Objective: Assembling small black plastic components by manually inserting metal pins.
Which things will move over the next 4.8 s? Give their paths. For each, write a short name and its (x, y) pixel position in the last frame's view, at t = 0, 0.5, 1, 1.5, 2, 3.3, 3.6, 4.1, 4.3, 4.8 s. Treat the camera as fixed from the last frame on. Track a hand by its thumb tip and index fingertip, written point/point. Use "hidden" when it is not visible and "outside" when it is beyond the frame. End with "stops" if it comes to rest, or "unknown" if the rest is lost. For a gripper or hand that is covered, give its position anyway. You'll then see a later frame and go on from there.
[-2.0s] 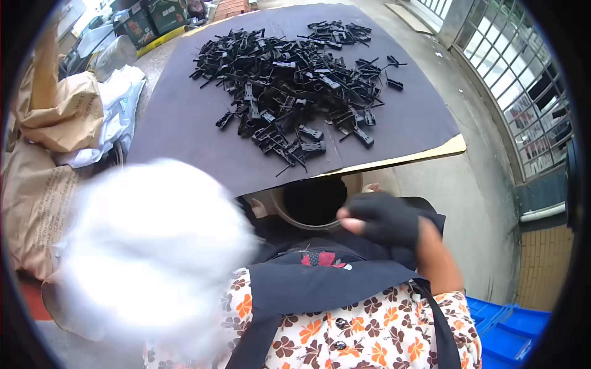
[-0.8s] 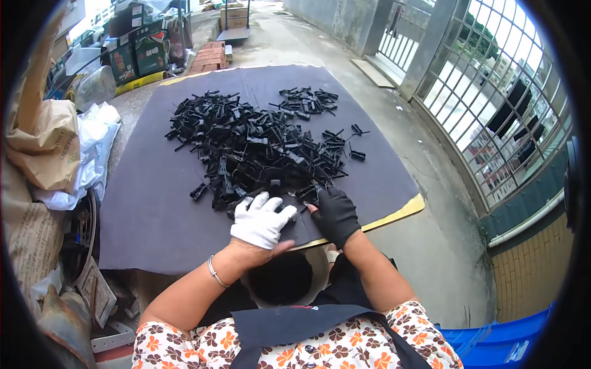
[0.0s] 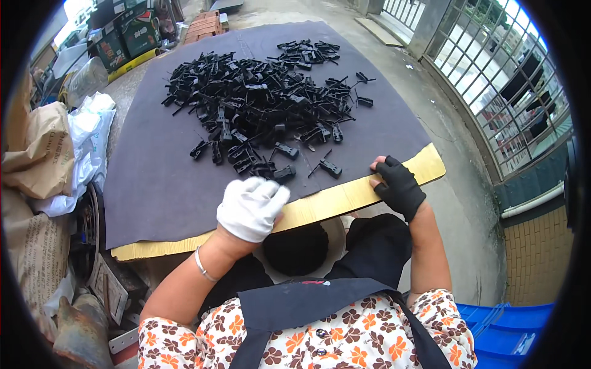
pile of black plastic parts: (259, 100) (263, 100) (265, 117) (266, 107) (269, 103) (263, 103) stops
black plastic clip part: (284, 173) (292, 175) (288, 216) (293, 162) (296, 170) (233, 159) (267, 162) (283, 182) (295, 193) (325, 240)
black plastic clip part: (330, 168) (328, 160) (329, 195) (333, 150) hidden hidden hidden (339, 167) stops
small flat metal blade: hidden hidden hidden hidden hidden hidden hidden (303, 189) (314, 184) (320, 198)
left hand: (277, 215)/(282, 198) (270, 179)/(267, 182) (287, 227)/(279, 203) (284, 174)/(279, 169) (286, 181)/(289, 167) (239, 153)/(243, 139) (272, 168)/(276, 145) (286, 188)/(292, 175) (279, 188)/(278, 166) (314, 244)/(322, 235)
right hand: (375, 182)/(373, 167) (371, 164)/(370, 160) (335, 208)/(332, 188) (346, 150)/(343, 144) (321, 157)/(318, 153) (302, 151)/(300, 146) (340, 167)/(337, 161) (303, 192)/(307, 186) (313, 193)/(319, 197) (318, 227)/(314, 230)

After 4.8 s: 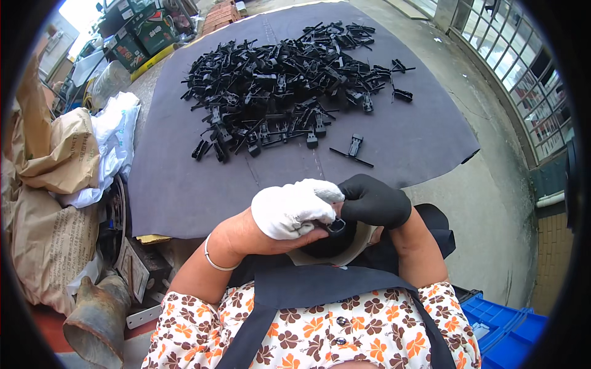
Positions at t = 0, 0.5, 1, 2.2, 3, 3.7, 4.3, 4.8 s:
black plastic clip part: (335, 224) (323, 170) (320, 179) (320, 188) (319, 189) (321, 211) hidden hidden
black plastic clip part: (355, 145) (355, 145) (355, 145) (355, 145) (355, 145) (353, 140) (326, 177) (328, 184)
small flat metal blade: (334, 179) (340, 196) hidden (340, 190) (328, 189) (337, 195) (345, 201) hidden
left hand: (324, 228)/(330, 219) (324, 180)/(319, 163) (322, 192)/(322, 175) (320, 196)/(327, 171) (322, 203)/(329, 188) (321, 215)/(328, 207) (322, 182)/(321, 157) (326, 196)/(326, 172)
right hand: (331, 209)/(329, 213) (317, 201)/(331, 189) (327, 184)/(324, 193) (331, 198)/(331, 186) (326, 193)/(325, 204) (365, 162)/(369, 157) (330, 199)/(341, 186) (333, 189)/(330, 195)

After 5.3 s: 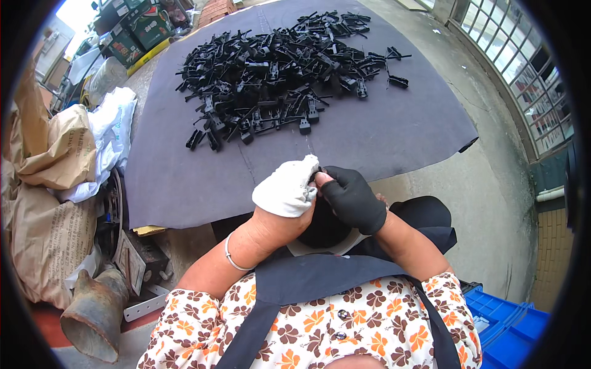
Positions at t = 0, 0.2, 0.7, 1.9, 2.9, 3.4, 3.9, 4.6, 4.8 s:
black plastic clip part: (312, 111) (312, 111) (312, 111) (312, 111) (307, 169) (304, 167) (305, 167) (306, 167) (285, 163)
small flat metal blade: hidden hidden (331, 175) hidden (326, 163) (312, 195) (313, 190) (314, 182) (314, 180)
left hand: (311, 185)/(315, 164) (313, 181)/(312, 159) (315, 185)/(320, 160) (296, 197)/(303, 185) (309, 164)/(310, 154) (302, 149)/(302, 141) (316, 190)/(325, 158) (307, 177)/(311, 141) (296, 168)/(298, 133)
right hand: (318, 175)/(315, 188) (320, 175)/(317, 183) (323, 189)/(327, 184) (319, 123)/(333, 119) (320, 175)/(313, 156) (308, 194)/(304, 186) (311, 173)/(324, 159) (316, 171)/(312, 169) (319, 183)/(317, 176)

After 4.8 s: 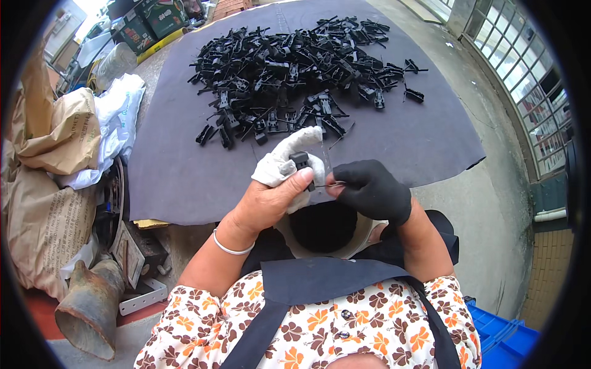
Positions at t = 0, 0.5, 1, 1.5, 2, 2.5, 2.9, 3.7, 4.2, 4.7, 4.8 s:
black plastic clip part: (303, 167) (313, 170) (323, 181) (311, 178) (316, 180) (314, 178) (317, 185) (322, 191) hidden hidden hidden
black plastic clip part: (334, 126) (334, 126) (334, 126) (334, 126) (334, 126) (334, 126) (334, 126) (334, 126) (334, 126) (314, 163) (314, 165)
small flat metal blade: (327, 185) (342, 179) (338, 179) (324, 180) (330, 181) (322, 180) hidden hidden (359, 132) hidden hidden
left hand: (313, 172)/(316, 138) (317, 171)/(322, 145) (331, 200)/(339, 167) (314, 189)/(325, 160) (316, 193)/(331, 166) (315, 189)/(324, 171) (317, 199)/(322, 170) (333, 235)/(321, 160) (288, 182)/(296, 159) (315, 171)/(306, 150) (315, 172)/(308, 154)
right hand: (331, 188)/(329, 182) (335, 183)/(333, 176) (321, 191)/(332, 183) (329, 187)/(327, 187) (326, 193)/(326, 187) (326, 187)/(320, 186) (329, 190)/(325, 189) (325, 233)/(309, 227) (356, 140)/(352, 127) (333, 185)/(330, 180) (330, 191)/(328, 186)

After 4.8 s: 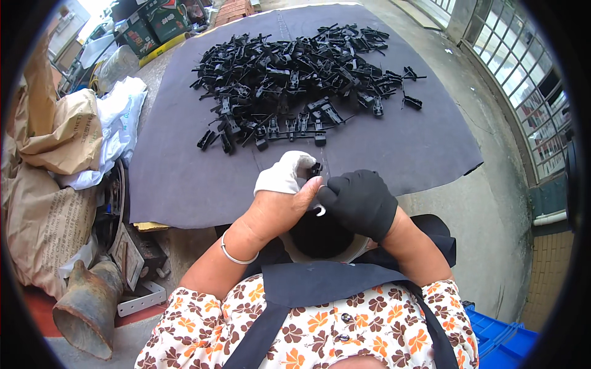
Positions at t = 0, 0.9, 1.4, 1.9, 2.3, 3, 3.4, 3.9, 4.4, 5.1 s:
black plastic clip part: (314, 171) (313, 182) (311, 180) (312, 184) (311, 205) hidden hidden hidden hidden hidden
black plastic clip part: (320, 137) (320, 137) (320, 137) (320, 137) (320, 137) (315, 159) (314, 166) (301, 160) (309, 173) (315, 208)
small flat metal blade: hidden hidden (333, 192) (332, 164) (331, 148) (332, 163) (328, 171) (322, 179) (330, 171) (331, 176)
left hand: (316, 178)/(308, 160) (317, 191)/(315, 171) (312, 189)/(319, 162) (316, 193)/(319, 177) (315, 208)/(319, 184) (315, 169)/(316, 151) (314, 176)/(316, 157) (306, 170)/(304, 149) (315, 183)/(321, 170) (319, 210)/(320, 189)
right hand: (330, 197)/(328, 191) (324, 182)/(318, 183) (329, 192)/(325, 183) (320, 188)/(318, 190) (326, 160)/(326, 157) (321, 168)/(326, 158) (322, 170)/(320, 172) (326, 181)/(324, 176) (327, 178)/(325, 173) (342, 172)/(342, 168)

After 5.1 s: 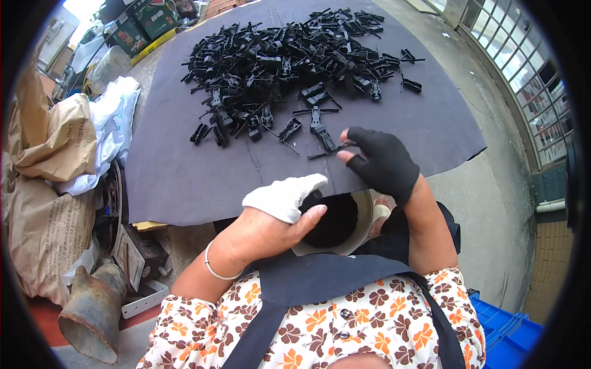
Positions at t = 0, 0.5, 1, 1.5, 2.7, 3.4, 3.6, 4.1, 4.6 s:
black plastic clip part: (324, 138) (310, 153) (319, 161) (312, 166) hidden hidden hidden hidden hidden
black plastic clip part: (290, 129) (290, 129) (290, 129) (290, 129) (290, 129) (306, 159) stops
small flat metal blade: (328, 166) (329, 169) hidden hidden hidden (321, 152) hidden hidden hidden
left hand: (316, 202)/(317, 179) (294, 153)/(306, 144) (321, 175)/(322, 156) (316, 172)/(310, 150) (301, 210)/(302, 185) (307, 170)/(312, 153) (306, 166)/(305, 150) (312, 171)/(307, 151) (310, 172)/(307, 153)
right hand: (339, 160)/(339, 156) (327, 174)/(328, 163) (326, 164)/(329, 166) (325, 167)/(320, 164) (309, 161)/(316, 153) (312, 160)/(319, 160) (313, 162)/(313, 167) (318, 159)/(317, 169) (313, 162)/(307, 163)

